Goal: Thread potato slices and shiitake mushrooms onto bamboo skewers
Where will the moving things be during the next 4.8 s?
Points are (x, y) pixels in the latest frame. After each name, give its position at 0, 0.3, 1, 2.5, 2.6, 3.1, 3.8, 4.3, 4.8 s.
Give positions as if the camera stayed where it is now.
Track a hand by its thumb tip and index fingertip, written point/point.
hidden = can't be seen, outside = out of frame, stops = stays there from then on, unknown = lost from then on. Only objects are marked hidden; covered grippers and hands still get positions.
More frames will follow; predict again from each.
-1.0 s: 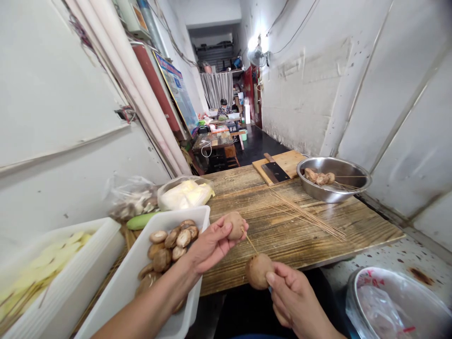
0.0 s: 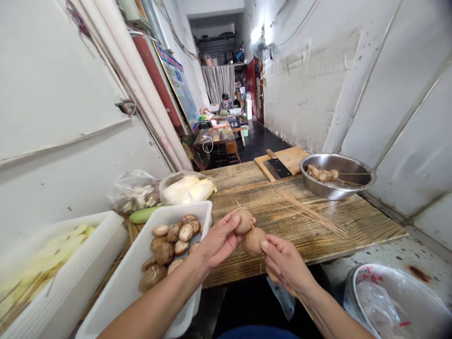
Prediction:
small shiitake mushroom: (243, 221) (231, 215) (243, 218) (251, 222) (250, 221) (244, 218) (241, 219) (245, 218) (246, 219)
large brown shiitake mushroom: (254, 242) (244, 232) (250, 240) (262, 244) (264, 242) (258, 234) (256, 235) (259, 238) (260, 244)
bamboo skewer: (271, 261) (264, 253) (270, 255) (281, 259) (282, 258) (270, 248) (267, 247) (274, 255) (274, 257)
left hand: (241, 216)/(247, 211) (234, 210)/(237, 206) (247, 217)/(248, 208) (253, 215)/(254, 213) (253, 216)/(254, 213) (247, 213)/(247, 209) (245, 212)/(246, 209) (248, 213)/(250, 209) (248, 213)/(249, 209)
right hand: (260, 241)/(257, 247) (257, 245)/(252, 243) (249, 232)/(254, 240) (262, 231)/(260, 245) (263, 229)/(260, 244) (258, 241)/(261, 235) (266, 242)/(266, 254) (274, 247)/(273, 256) (274, 249)/(274, 263)

